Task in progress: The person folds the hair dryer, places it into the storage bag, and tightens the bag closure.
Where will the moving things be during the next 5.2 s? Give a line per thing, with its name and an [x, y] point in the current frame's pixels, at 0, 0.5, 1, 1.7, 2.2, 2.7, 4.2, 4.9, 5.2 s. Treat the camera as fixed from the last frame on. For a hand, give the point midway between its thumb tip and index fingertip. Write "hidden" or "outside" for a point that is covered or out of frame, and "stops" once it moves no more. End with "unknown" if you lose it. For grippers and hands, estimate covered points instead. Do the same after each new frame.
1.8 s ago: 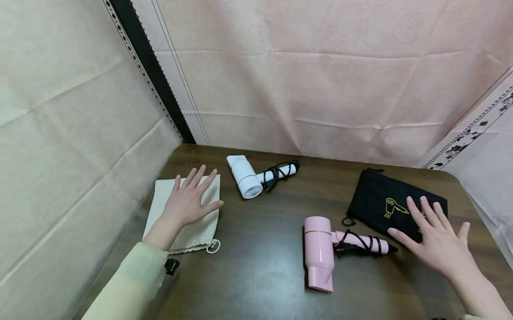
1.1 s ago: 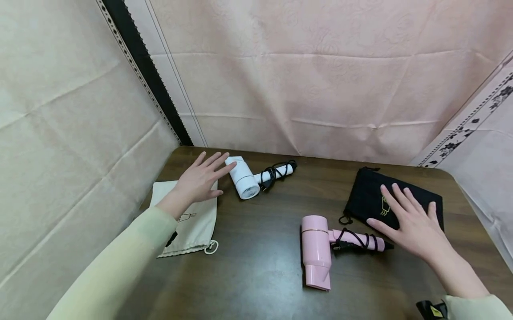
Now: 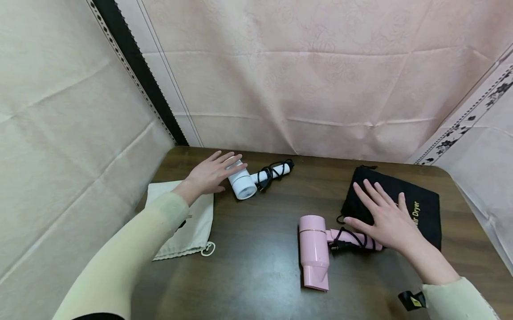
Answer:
white folding hair dryer with black cord: [244, 181] [244, 181] [245, 182] [252, 190] [254, 192] [262, 197] [278, 197] [287, 200] [289, 201]
left hand: [233, 178] [236, 177] [239, 178] [244, 189] [244, 190] [251, 196] [265, 200] [272, 200] [275, 195]

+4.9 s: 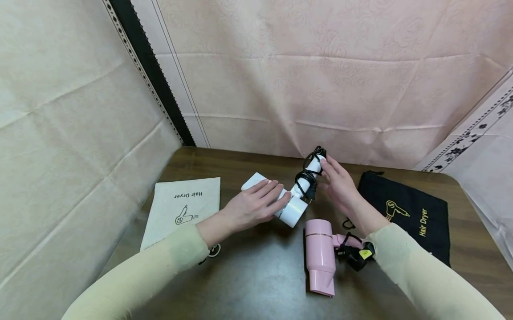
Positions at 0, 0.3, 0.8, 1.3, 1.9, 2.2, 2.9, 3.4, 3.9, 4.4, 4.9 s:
left hand: [279, 202] [282, 198] [283, 199] [281, 199] [281, 199] [280, 200] [284, 201] [283, 201] [286, 204] stops
right hand: [322, 157] [324, 157] [317, 156] [313, 156] [310, 156] [308, 156] [303, 157] [296, 159] [297, 162] [292, 166] [288, 170]

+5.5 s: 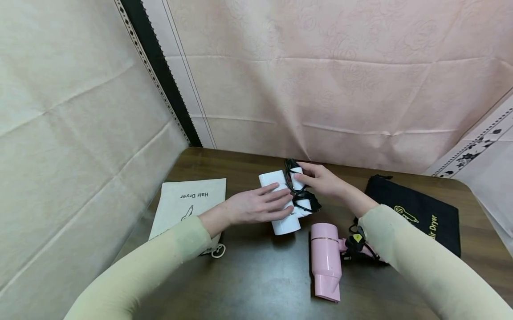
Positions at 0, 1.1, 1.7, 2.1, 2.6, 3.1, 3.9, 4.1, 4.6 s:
left hand: [281, 206] [278, 203] [280, 200] [255, 198] [212, 220] [200, 239] [198, 244] [197, 243] [191, 240]
right hand: [291, 170] [346, 182] [350, 186] [351, 185] [348, 188] [348, 190] [348, 193] stops

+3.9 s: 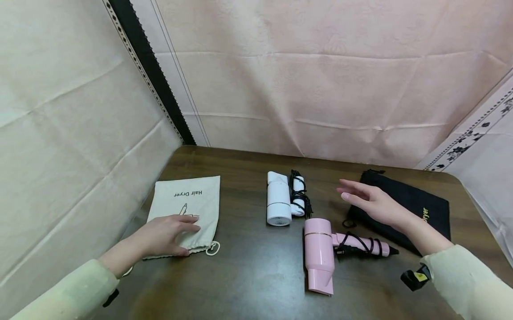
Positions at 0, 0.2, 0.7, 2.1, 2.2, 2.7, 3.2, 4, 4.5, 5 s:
cream drawstring storage bag: [186, 215] [186, 215] [186, 215] [212, 193] stops
left hand: [192, 242] [190, 241] [185, 238] [220, 169] [221, 166] [227, 166] [228, 168] stops
right hand: [340, 188] [340, 189] [340, 190] [322, 186] [318, 185] [291, 190] [273, 194] [279, 198] [294, 194] [290, 198]

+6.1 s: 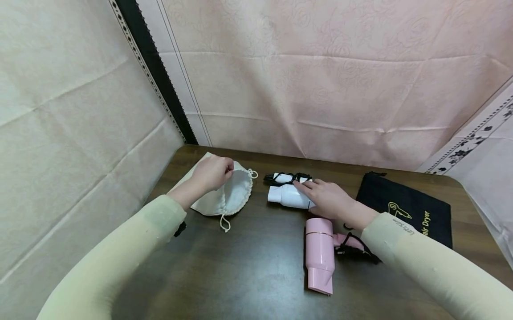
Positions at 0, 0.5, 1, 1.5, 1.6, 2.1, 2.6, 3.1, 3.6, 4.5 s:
white folding hair dryer with black cord: [290, 191] [289, 190] [282, 184] [269, 192] [267, 193] [261, 191] [263, 187] [256, 192] [254, 196] [256, 199]
cream drawstring storage bag: [219, 194] [218, 194] [218, 192] [216, 193] [215, 193] [217, 193] [219, 193] [220, 198] [220, 201] [225, 203]
left hand: [229, 172] [229, 172] [231, 169] [233, 166] [233, 166] [235, 167] [238, 172] [240, 173] [244, 176] [248, 176]
right hand: [300, 196] [300, 194] [294, 188] [281, 196] [279, 197] [273, 194] [275, 190] [267, 190] [262, 195] [256, 201]

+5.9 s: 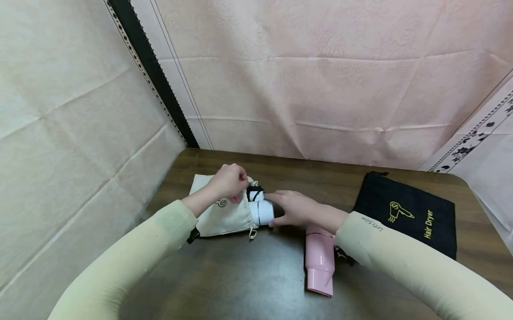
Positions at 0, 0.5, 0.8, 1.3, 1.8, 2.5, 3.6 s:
left hand: [245, 185] [247, 186] [246, 185] [246, 184] [249, 185] [250, 191] [238, 232]
right hand: [265, 208] [262, 211] [257, 212] [251, 215] [250, 208] [263, 207] [264, 201]

